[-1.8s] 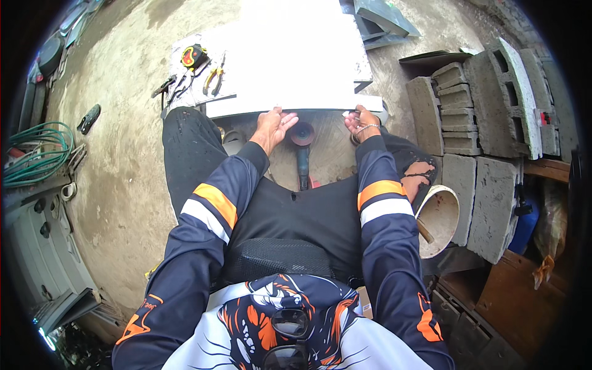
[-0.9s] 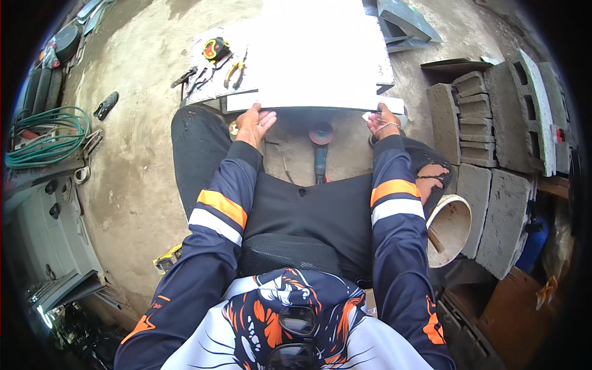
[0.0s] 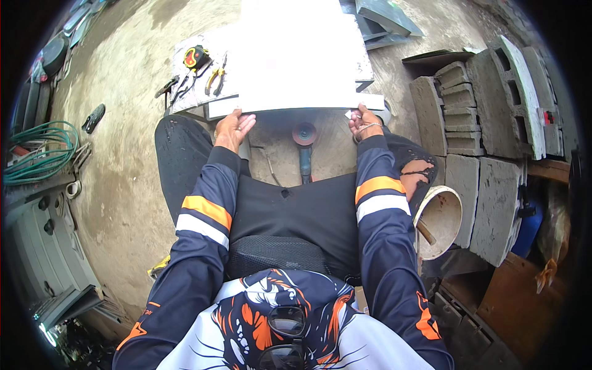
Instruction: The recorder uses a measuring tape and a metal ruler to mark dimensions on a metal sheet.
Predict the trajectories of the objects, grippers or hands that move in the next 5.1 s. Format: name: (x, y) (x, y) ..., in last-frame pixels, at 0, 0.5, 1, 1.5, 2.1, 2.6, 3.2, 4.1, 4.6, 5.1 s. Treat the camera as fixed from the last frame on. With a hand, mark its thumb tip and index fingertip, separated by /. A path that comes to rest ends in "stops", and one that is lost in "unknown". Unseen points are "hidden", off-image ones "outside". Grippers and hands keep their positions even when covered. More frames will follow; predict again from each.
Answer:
left hand: (239, 109)/(242, 110) (235, 109)/(239, 111) (264, 116)/(263, 92) (258, 120)/(268, 96) unknown
right hand: (359, 103)/(356, 108) (357, 103)/(354, 108) (361, 115)/(347, 116) (347, 115)/(336, 109) (345, 116)/(337, 109) (352, 114)/(341, 110) (353, 113)/(341, 109) (354, 116)/(341, 111) (355, 108)/(343, 109) (350, 105)/(345, 108)

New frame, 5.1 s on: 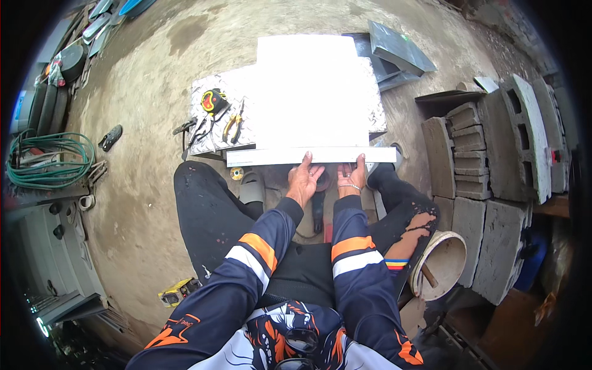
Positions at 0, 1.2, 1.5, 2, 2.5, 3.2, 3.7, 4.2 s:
small thin metal scriber: hidden hidden (357, 178) hidden hidden hidden (339, 148) hidden
left hand: (309, 154)/(309, 157) (318, 156)/(321, 157) (320, 158)/(321, 158) (317, 168)/(322, 165) (315, 169)/(321, 164) (324, 164)/(322, 162) (319, 157)/(320, 160) (316, 157)/(317, 161)
right hand: (363, 154)/(358, 155) (371, 160)/(363, 162) (364, 180)/(357, 181) (280, 145)/(282, 143) (268, 148)/(265, 149) (290, 148)/(289, 150) (349, 145)/(342, 148) (408, 139)/(409, 141)

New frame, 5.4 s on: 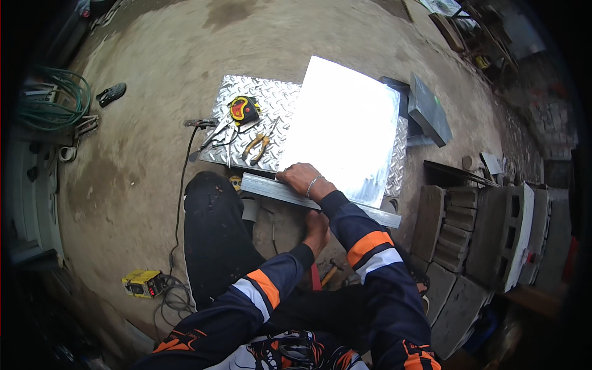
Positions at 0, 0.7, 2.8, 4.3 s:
long metal straightedge ruler: (320, 201) (316, 200) (422, 256) (406, 239)
small thin metal scriber: hidden (402, 210) (288, 246) hidden
left hand: (328, 212)/(329, 205) (330, 200)/(326, 201) (288, 248)/(282, 237) (272, 252)/(263, 240)
right hand: (288, 180)/(285, 179) (410, 211)/(409, 211) (435, 270)/(437, 267) (457, 224)/(455, 226)

